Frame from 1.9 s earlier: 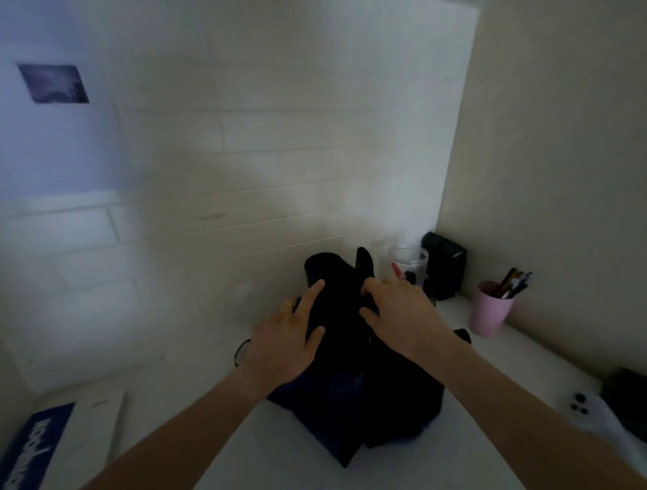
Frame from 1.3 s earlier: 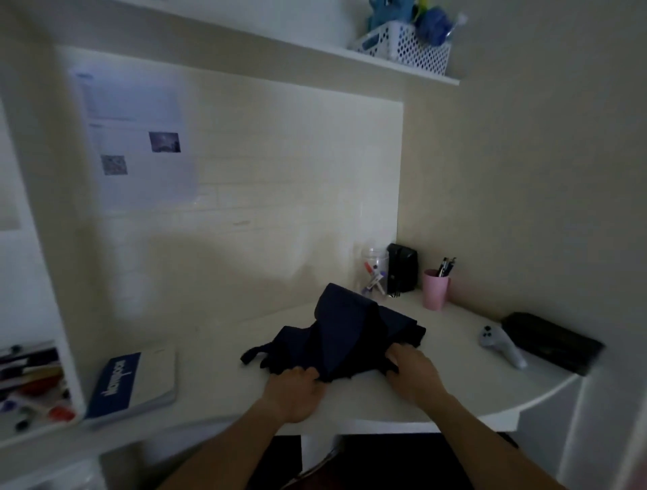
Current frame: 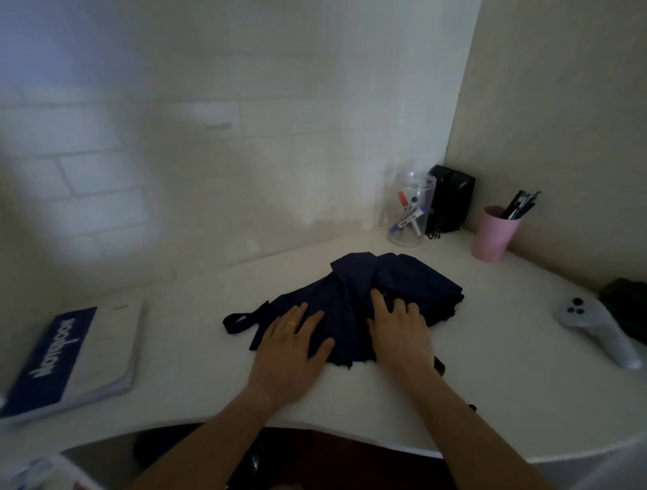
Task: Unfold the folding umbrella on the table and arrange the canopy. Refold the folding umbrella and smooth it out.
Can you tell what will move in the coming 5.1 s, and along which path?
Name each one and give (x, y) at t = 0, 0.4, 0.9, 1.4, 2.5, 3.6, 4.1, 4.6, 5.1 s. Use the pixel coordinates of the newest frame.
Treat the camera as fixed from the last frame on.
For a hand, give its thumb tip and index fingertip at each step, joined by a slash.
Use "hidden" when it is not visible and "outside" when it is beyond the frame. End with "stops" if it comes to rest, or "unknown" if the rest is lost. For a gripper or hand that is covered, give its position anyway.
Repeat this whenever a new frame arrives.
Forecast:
navy blue folding umbrella: (352, 303) (374, 271) (376, 120) outside outside (261, 263) (252, 251) (244, 257) (243, 295)
left hand: (332, 340)/(320, 308) (357, 278)/(314, 264) (379, 120)/(343, 101) (108, 28)/(131, 35) outside (229, 220)/(233, 218) (252, 203)/(257, 200) (262, 326)/(263, 319) (242, 333)/(211, 339)
right hand: (370, 327)/(378, 297) (395, 288)/(408, 263) (371, 235)/(417, 183) (439, 132)/(426, 145) (392, 182)/(404, 157) (241, 320)/(233, 322) (252, 309)/(243, 273) (263, 310)/(265, 312) (277, 384)/(272, 380)

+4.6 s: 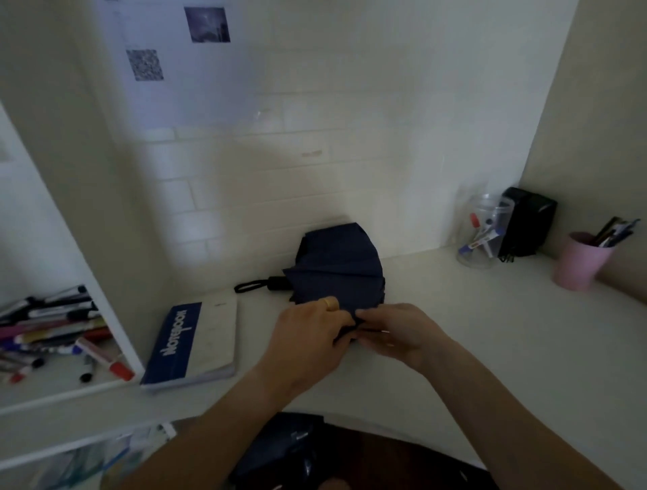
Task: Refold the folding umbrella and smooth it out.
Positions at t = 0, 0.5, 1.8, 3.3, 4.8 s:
navy blue folding umbrella: (340, 269) (337, 303) (329, 308) (329, 311) (333, 314)
left hand: (357, 331)/(354, 326) (336, 336)/(307, 339) (323, 391)/(327, 348) (310, 368)/(297, 334) (325, 383)/(325, 338)
right hand: (355, 318)/(354, 320) (367, 386)/(361, 383) (354, 378)/(345, 339) (375, 369)/(373, 363) (351, 382)/(347, 332)

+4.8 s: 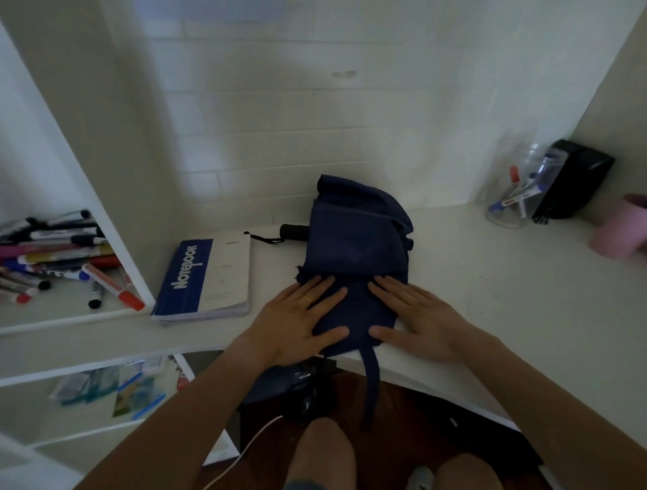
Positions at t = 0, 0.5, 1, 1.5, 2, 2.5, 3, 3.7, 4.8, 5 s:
left hand: (343, 330)/(345, 285) (343, 329)/(344, 285) (344, 329)/(337, 290) (320, 329)/(327, 327) (340, 301)/(343, 289) (345, 319)/(354, 277) (309, 289)/(305, 274) (338, 323)/(338, 288) (338, 323)/(335, 290) (335, 319)/(305, 274)
right hand: (371, 331)/(369, 281) (382, 238)/(393, 206) (399, 315)/(390, 296) (400, 326)/(391, 320) (400, 337)/(388, 338) (365, 298)/(362, 262) (370, 320)/(365, 267) (376, 316)/(366, 275) (395, 313)/(384, 276) (385, 320)/(395, 285)

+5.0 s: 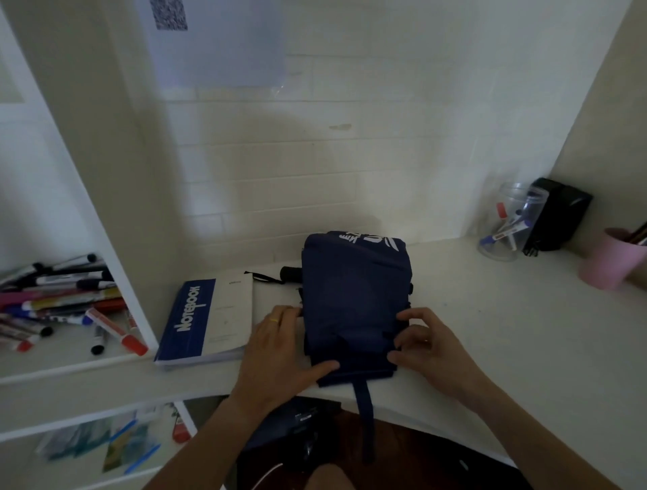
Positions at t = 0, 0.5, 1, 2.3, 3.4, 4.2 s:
navy blue folding umbrella: (355, 301) (355, 303) (356, 305) (355, 309) (357, 324) (359, 324)
left hand: (340, 360)/(308, 314) (325, 335)/(303, 366) (322, 365)/(312, 383) (341, 374)/(343, 329) (316, 304)/(298, 306) (335, 329)/(324, 297)
right hand: (389, 359)/(397, 323) (382, 331)/(400, 354) (390, 355)/(405, 358) (378, 258)/(393, 237) (396, 367)/(396, 365) (397, 366)/(397, 360)

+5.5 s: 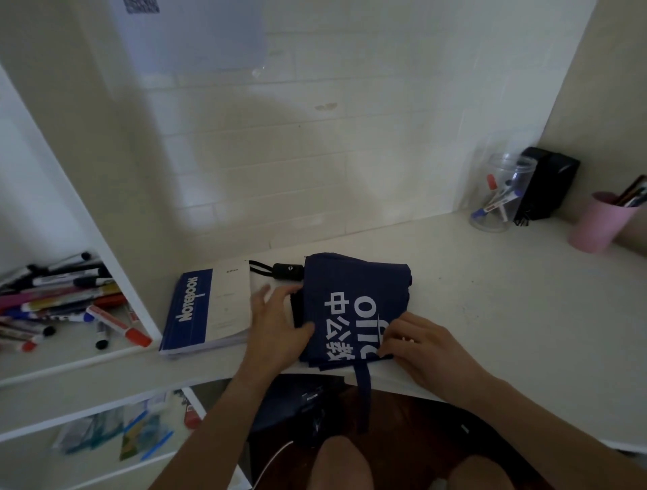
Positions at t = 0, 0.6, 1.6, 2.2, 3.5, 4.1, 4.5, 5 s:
navy blue folding umbrella: (354, 305) (361, 293) (386, 285) (388, 294) (393, 292) (393, 298) stops
left hand: (314, 319)/(304, 282) (365, 343)/(367, 306) (391, 344)/(391, 309) (389, 346)/(387, 308) (380, 291)/(353, 272) (371, 277)/(361, 261) (368, 286)/(357, 263) (375, 282)/(359, 259)
right hand: (389, 354)/(381, 355) (378, 335)/(371, 298) (411, 259)/(415, 253) (413, 330)/(425, 306) (428, 273)/(437, 270) (435, 296)/(435, 295) (438, 299)/(435, 295) (440, 292)/(435, 294)

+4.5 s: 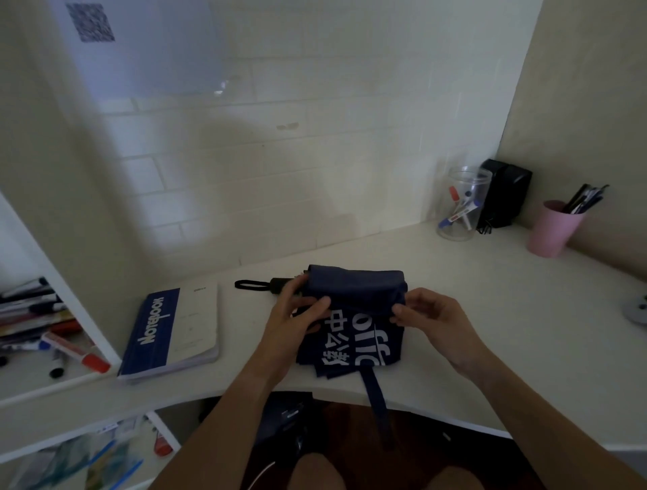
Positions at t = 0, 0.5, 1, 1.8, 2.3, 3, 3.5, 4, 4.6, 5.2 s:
navy blue folding umbrella: (352, 313) (354, 312) (354, 314) (355, 318) (353, 320) (354, 320) (353, 320) (354, 322) (355, 323) (357, 329)
left hand: (328, 300)/(318, 278) (334, 296)/(320, 273) (314, 290)/(317, 284) (318, 306)/(320, 316) (328, 320)/(319, 349) (321, 316)/(304, 351) (334, 355)/(330, 323) (331, 365)/(331, 327) (314, 326)/(324, 313) (329, 335)/(310, 357)
right hand: (396, 309)/(394, 306) (398, 303)/(394, 305) (397, 306)/(395, 309) (399, 313)/(390, 312) (388, 311)/(385, 318) (393, 326)/(415, 340) (392, 363)/(392, 318) (402, 369)/(387, 318) (400, 329)/(397, 331) (395, 352)/(404, 352)

